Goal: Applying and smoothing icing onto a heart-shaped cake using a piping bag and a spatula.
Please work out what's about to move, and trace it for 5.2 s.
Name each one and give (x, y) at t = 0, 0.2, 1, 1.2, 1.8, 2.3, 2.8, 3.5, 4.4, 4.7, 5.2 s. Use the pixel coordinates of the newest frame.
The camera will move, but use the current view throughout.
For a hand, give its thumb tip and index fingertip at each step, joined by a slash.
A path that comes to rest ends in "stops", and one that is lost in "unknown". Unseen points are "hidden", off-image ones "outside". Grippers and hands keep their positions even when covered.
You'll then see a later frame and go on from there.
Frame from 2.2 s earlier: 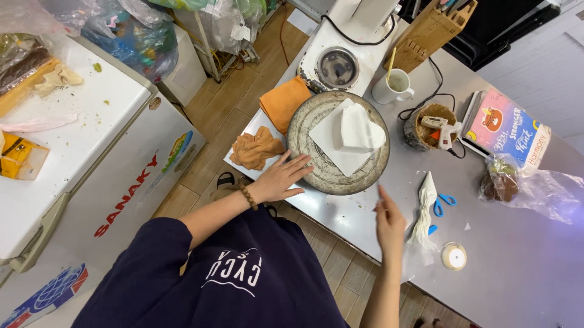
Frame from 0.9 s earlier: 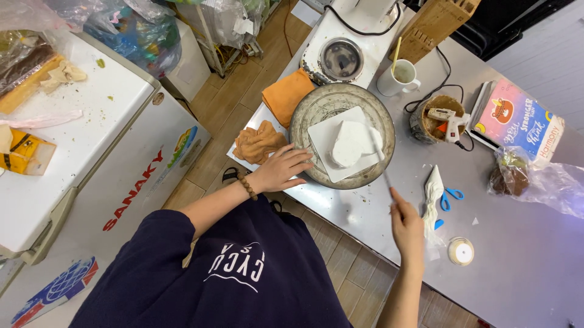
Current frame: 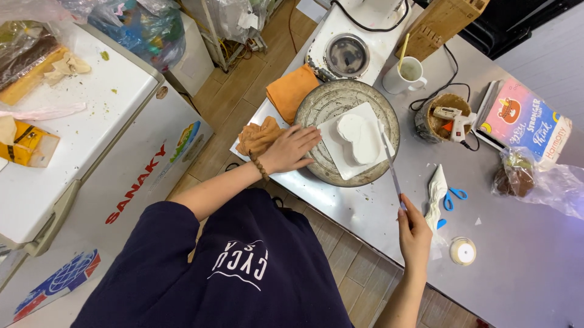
long metal icing spatula with wooden handle: (397, 185) (395, 185) (391, 169) (376, 171) (366, 173) (363, 180) (355, 193) (354, 186) (373, 200) (357, 206) (381, 197)
white heart-shaped cake on square board: (359, 138) (358, 139) (347, 133) (345, 130) (348, 120) (353, 120) (347, 123) (341, 127) (353, 133) stops
left hand: (314, 161)/(319, 135) (315, 182)/(325, 166) (301, 185)/(310, 164) (302, 187)/(311, 167) (299, 187)/(310, 166) (304, 172)/(310, 145) (309, 199)/(318, 181) (314, 201)/(330, 187) (332, 215)/(344, 206) (308, 194)/(315, 185) (312, 197)/(319, 186)
right hand: (401, 211)/(405, 196) (399, 209)/(402, 195) (396, 191)/(398, 175) (386, 197)/(386, 182) (385, 197)/(384, 183) (374, 201)/(374, 186) (351, 214)/(355, 200) (347, 206)/(351, 192) (367, 221)/(375, 205) (361, 231)/(363, 215) (384, 224)/(388, 209)

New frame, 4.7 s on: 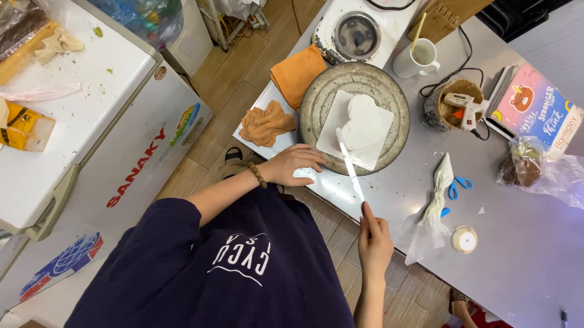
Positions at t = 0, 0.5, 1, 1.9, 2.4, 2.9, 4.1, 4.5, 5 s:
long metal icing spatula with wooden handle: (360, 194) (384, 186) (394, 105) (361, 90) (363, 91) (366, 116) (383, 163) (408, 154) (403, 117)
white heart-shaped cake on square board: (363, 123) (359, 123) (368, 120) (362, 117) (362, 111) (359, 104) (351, 110) (355, 107) (372, 99)
left hand: (310, 182)/(317, 173) (313, 186)/(321, 174) (324, 158)/(324, 154) (326, 189)/(338, 171) (313, 167)/(320, 149) (313, 168)/(318, 154) (305, 187)/(321, 156) (303, 178)/(315, 147) (322, 177)/(325, 143)
right hand: (363, 220)/(366, 204) (387, 212)/(392, 197) (415, 110)/(396, 107) (376, 84)/(364, 89) (387, 86)/(388, 91) (391, 108)/(392, 118) (381, 189)/(385, 172) (411, 184)/(411, 164) (433, 118)/(401, 105)

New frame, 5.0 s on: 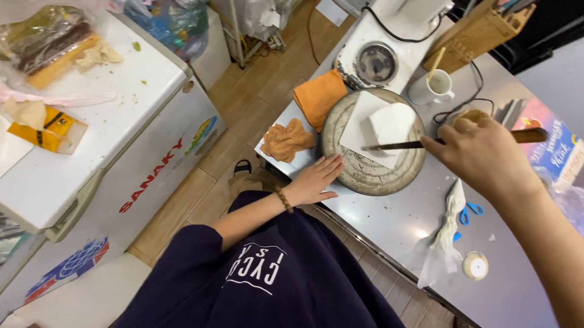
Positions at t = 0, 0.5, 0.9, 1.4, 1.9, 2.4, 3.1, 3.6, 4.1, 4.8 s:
long metal icing spatula with wooden handle: (425, 144) (401, 133) (396, 103) (398, 108) (401, 131) (399, 132) (402, 138) (405, 147) (451, 166) (401, 191)
white heart-shaped cake on square board: (390, 124) (388, 133) (386, 132) (385, 134) (390, 129) (393, 132) (391, 146) (390, 146) (387, 142) (370, 133)
left hand: (336, 196)/(342, 163) (329, 193)/(337, 159) (327, 194)/(336, 162) (325, 191)/(335, 160) (324, 168)/(329, 133) (342, 206)/(356, 179) (337, 177)/(339, 144) (336, 184)/(342, 155) (332, 160)/(328, 126) (324, 188)/(335, 160)
right hand: (455, 147)/(424, 133) (423, 141)/(416, 131) (420, 106)/(416, 104) (419, 110)/(421, 115) (422, 136)/(424, 138) (418, 137)/(422, 140) (422, 144)/(424, 144) (429, 149)/(433, 159) (480, 179)/(471, 168) (400, 210)/(402, 194)

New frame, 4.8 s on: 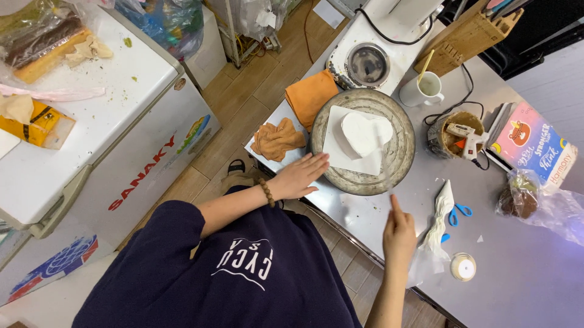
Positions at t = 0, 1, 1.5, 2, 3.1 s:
long metal icing spatula with wooden handle: (392, 193) (397, 216) (406, 218) (406, 218) hidden
white heart-shaped cake on square board: (364, 134) (378, 128) (382, 133) (382, 133) hidden
left hand: (317, 188)/(328, 161) (328, 172)/(331, 140) (331, 173)/(328, 140) (316, 161)/(308, 127) (228, 205)/(211, 178)
right hand: (392, 212)/(395, 197) (386, 232)/(396, 226) (402, 221)/(405, 214) (393, 295)/(398, 283) (330, 127)/(325, 111)

